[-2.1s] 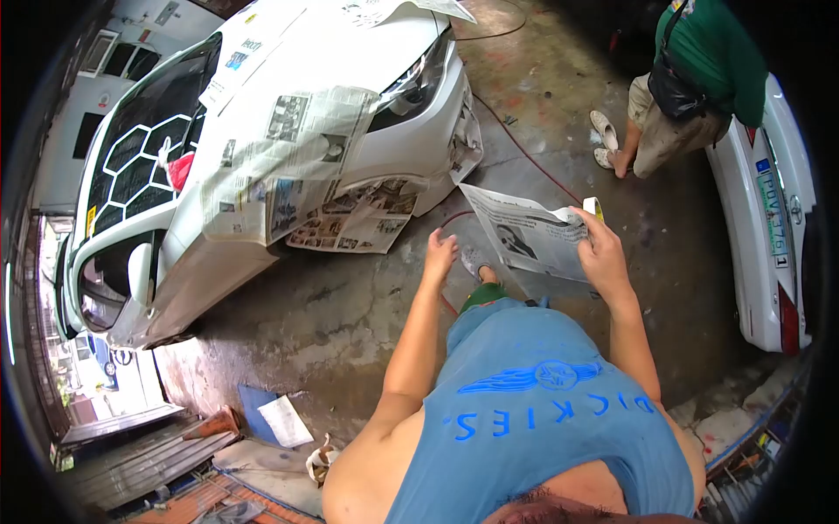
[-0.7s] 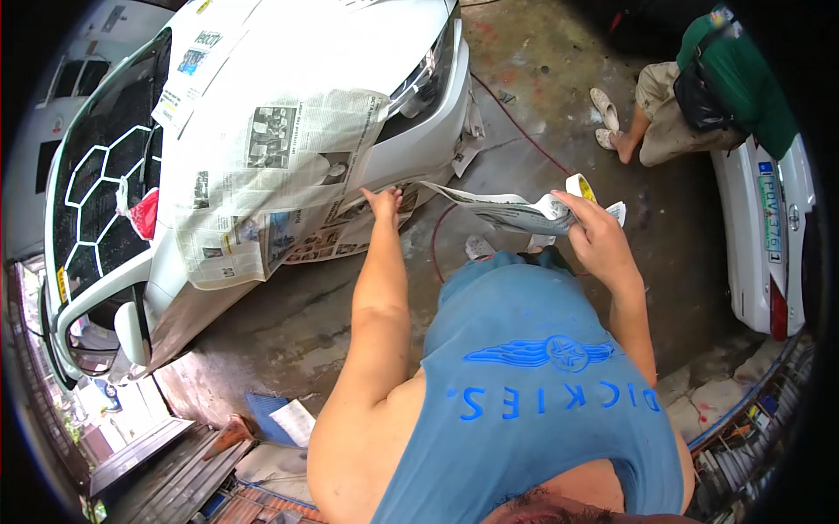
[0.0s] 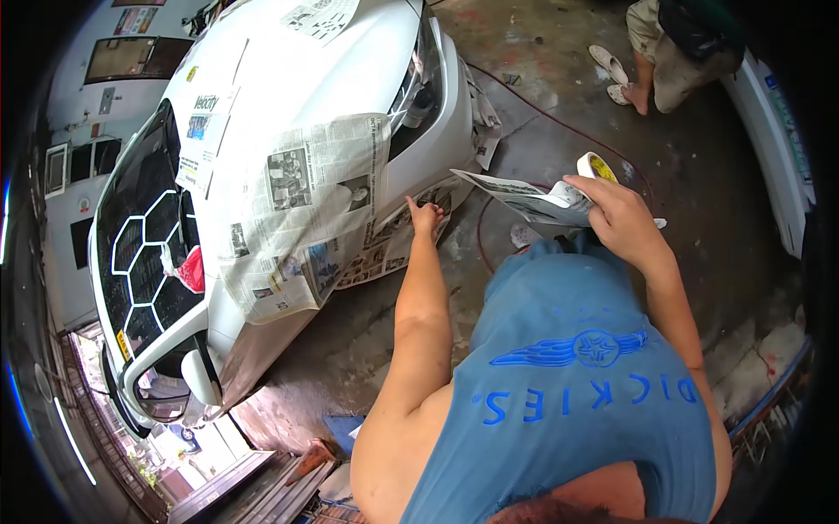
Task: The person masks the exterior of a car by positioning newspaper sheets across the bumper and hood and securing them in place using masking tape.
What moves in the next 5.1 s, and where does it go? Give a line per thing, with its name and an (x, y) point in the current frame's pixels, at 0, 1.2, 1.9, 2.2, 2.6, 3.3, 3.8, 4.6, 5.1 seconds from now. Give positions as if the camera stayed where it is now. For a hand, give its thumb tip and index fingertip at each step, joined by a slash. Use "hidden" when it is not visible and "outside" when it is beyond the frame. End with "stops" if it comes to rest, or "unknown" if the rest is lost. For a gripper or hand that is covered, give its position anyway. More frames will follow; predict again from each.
large newspaper sheet with black-and-white photos: (531, 202) (519, 220) (508, 227) (524, 218) (536, 222) (610, 246) (561, 313) (677, 360) (691, 333)
folded newspaper section with color photos: (531, 202) (519, 220) (508, 227) (524, 218) (536, 222) (610, 246) (648, 217) (687, 341) (711, 313)
masking tape roll with yellow core: (596, 172) (583, 184) (572, 188) (572, 187) (602, 202) (649, 261) (725, 147) (799, 222) hidden
left hand: (432, 205)/(405, 197) (425, 207)/(389, 213) (450, 213)/(440, 202) (525, 247)/(522, 238) (592, 238)/(573, 226) (618, 289)/(608, 276) (450, 372)/(440, 364) (628, 375)/(592, 358) (628, 295)/(608, 275)
right hand: (599, 208)/(571, 179) (587, 218)/(558, 194) (571, 217)/(549, 197) (555, 209)/(559, 201) (583, 234)/(584, 220) (639, 297)/(629, 279) (709, 158)/(699, 149) (790, 245)/(786, 232) (788, 276)/(793, 265)

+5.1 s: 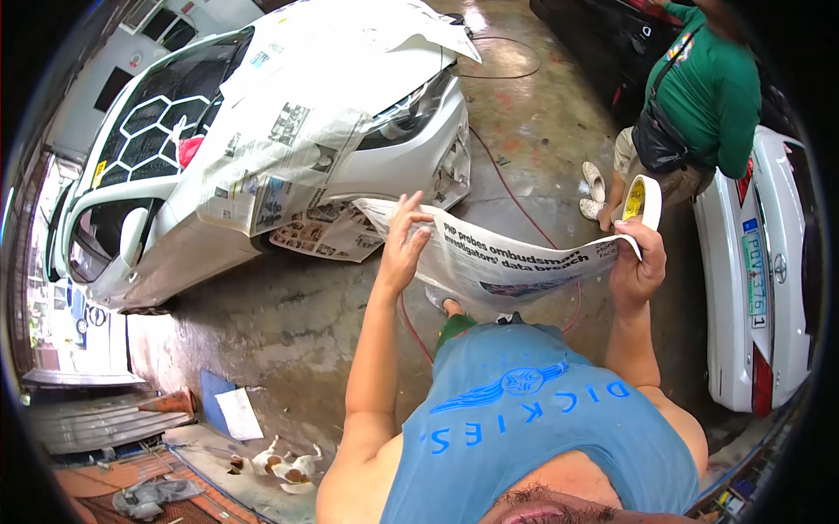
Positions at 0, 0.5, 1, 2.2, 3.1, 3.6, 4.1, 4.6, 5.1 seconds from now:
large newspaper sheet with black-and-white photos: (485, 275) (518, 268) (518, 227) (548, 192) (529, 244) (492, 250) (424, 189) (471, 236) (462, 220)
folded newspaper section with color photos: (511, 265) (596, 281) (604, 294) (515, 253) (399, 194) (344, 146) (342, 122) (264, 51) (259, 64)
masking tape roll with yellow core: (641, 203) (731, 269) (729, 261) (650, 227) hidden hidden hidden hidden hidden
left hand: (436, 232)/(431, 223) (527, 247)/(514, 243) (545, 295)/(538, 283) (419, 243)/(415, 230) (363, 173)/(363, 162) (317, 141)/(343, 150) (305, 126)/(321, 117) (247, 78)/(237, 79) (244, 81)/(234, 83)
right hand: (612, 236)/(619, 225) (710, 276)/(709, 270) (698, 256)/(701, 248) (630, 242)/(639, 240) (538, 259)/(544, 257) (488, 261)/(495, 263) (424, 218)/(430, 210) (472, 274)/(481, 274) (469, 218)/(481, 220)

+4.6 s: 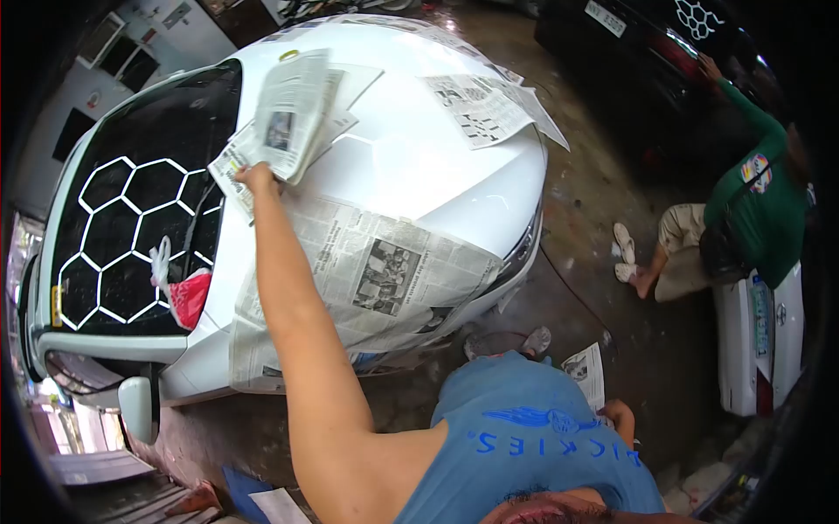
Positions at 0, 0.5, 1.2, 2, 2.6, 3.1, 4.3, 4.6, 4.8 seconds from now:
large newspaper sheet with black-and-white photos: (586, 375) (604, 391) (617, 381) (613, 390) (565, 362) (510, 282) (499, 238) stops
folded newspaper section with color photos: (288, 115) (274, 134) stops
masking tape roll with yellow core: hidden hidden (658, 380) (690, 367) (651, 320) (600, 240) (565, 196) (500, 157) (485, 151)
left hand: (266, 166)/(246, 165) (255, 165)/(236, 167) (616, 388)/(631, 376) (552, 407)/(553, 399) (523, 368)/(515, 366) (473, 207)/(466, 208) (462, 173)/(456, 164) (471, 168)/(464, 162) (479, 167)/(471, 164)
right hand: (596, 415)/(599, 411) (616, 388)/(622, 385) (639, 402)/(642, 397) (672, 384)/(676, 380) (637, 339)/(639, 335) (592, 256)/(593, 255) (568, 197)/(563, 192) (510, 165)/(490, 153) (498, 167)/(486, 163)

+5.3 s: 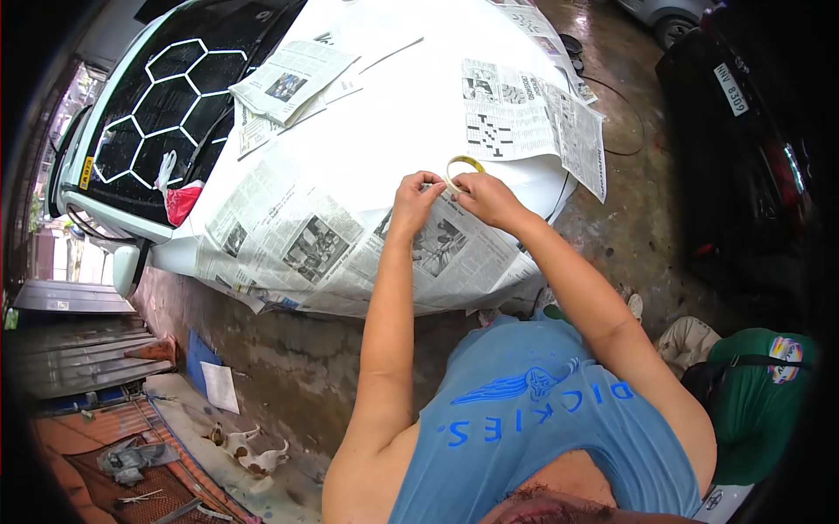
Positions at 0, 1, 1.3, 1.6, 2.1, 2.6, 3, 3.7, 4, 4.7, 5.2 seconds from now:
large newspaper sheet with black-and-white photos: (448, 255) (448, 255) (448, 255) (448, 255) (448, 255) (448, 255) (448, 255) (448, 255) (448, 255) (426, 256) (426, 268)
masking tape roll with yellow core: (464, 173) (458, 168) (461, 174) (463, 174) (498, 210) (486, 210) (485, 211) (595, 324) (596, 332) (590, 333) (573, 329)
left hand: (444, 187)/(441, 188) (441, 177)/(435, 171) (439, 178)/(438, 179) (441, 178)/(437, 174) (431, 165)/(425, 168) (427, 166)/(423, 167) (447, 180)/(432, 169) (467, 197)/(444, 178) (497, 229)/(489, 222) (547, 288)/(550, 289) (548, 323)/(548, 320)
right hand: (458, 196)/(456, 188) (455, 189)/(451, 170) (457, 195)/(452, 177) (459, 193)/(452, 180) (491, 216)/(483, 198) (495, 212)/(474, 205) (492, 213)/(473, 206) (591, 322)/(592, 326) (591, 328)/(591, 335) (590, 331)/(586, 333) (574, 325)/(569, 327)

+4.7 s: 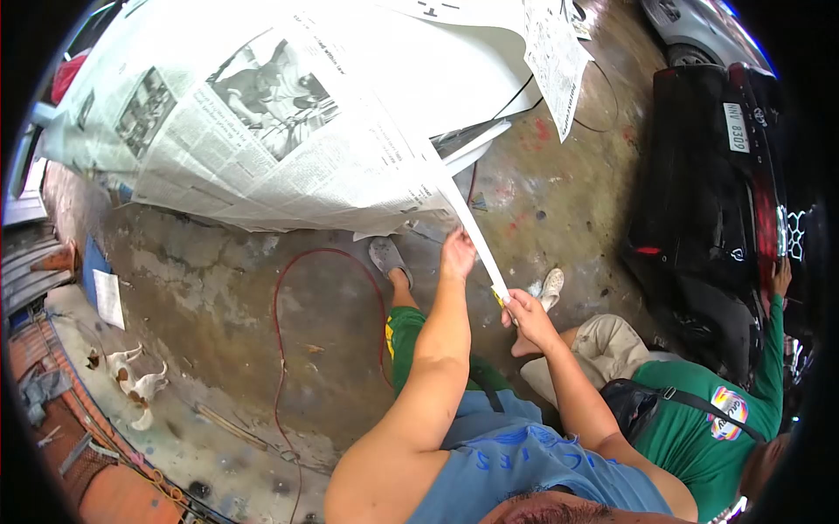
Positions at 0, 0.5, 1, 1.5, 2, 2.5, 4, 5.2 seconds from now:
large newspaper sheet with black-and-white photos: (308, 151) (303, 165) (301, 171) (313, 168) (322, 173) (329, 168) (368, 201) (361, 476)
masking tape roll with yellow core: (503, 300) (481, 288) (492, 281) (496, 277) (489, 275) (494, 269) (578, 326) outside
left hand: (457, 227)/(461, 228) (449, 272)/(449, 267) (464, 265)/(459, 267) (469, 267)/(465, 268) (475, 272)/(478, 273) (507, 274)/(514, 263) (459, 191)/(456, 175) (267, 415)/(265, 411)
right hand: (505, 298)/(498, 299) (483, 283)/(475, 284) (492, 274)/(488, 282) (495, 270)/(492, 282) (487, 269)/(484, 281) (494, 279)/(489, 272) (554, 356)/(557, 352) outside

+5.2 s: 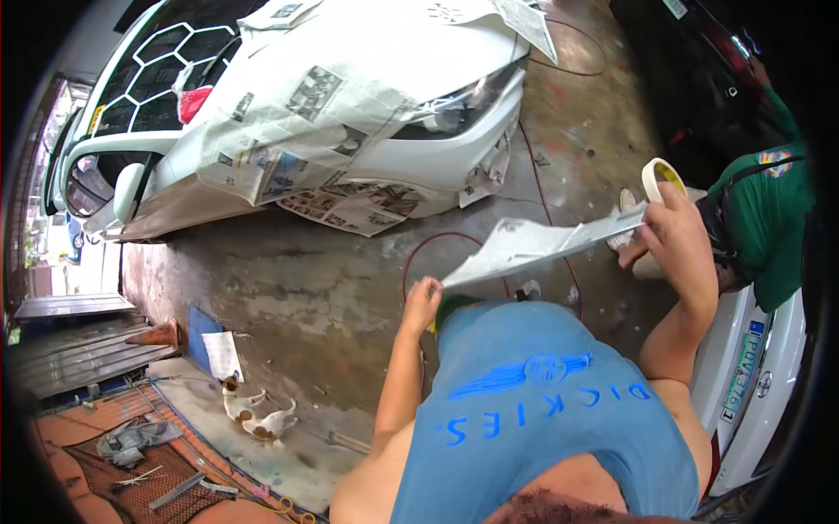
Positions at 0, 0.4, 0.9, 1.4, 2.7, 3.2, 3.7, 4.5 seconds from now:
large newspaper sheet with black-and-white photos: (537, 246) (381, 313) (310, 289) (234, 233) (408, 126) (406, 136) (414, 139) (412, 138)
masking tape roll with yellow core: (663, 182) (384, 222) (345, 201) (343, 180) (369, 205) (372, 212) (383, 212) (377, 208)
left hand: (439, 290)/(437, 286) (332, 345)/(331, 343) (251, 325)/(253, 324) (121, 208)/(121, 211) (500, 110)/(500, 114) (487, 115)/(492, 113) (479, 117)/(490, 111) (478, 118)/(494, 116)
right hand: (644, 230)/(656, 227) (388, 274)/(392, 270) (340, 247)/(346, 242) (330, 203)/(332, 202) (358, 197)/(355, 194) (365, 202)/(358, 199) (381, 210)/(372, 205) (375, 205)/(365, 201)

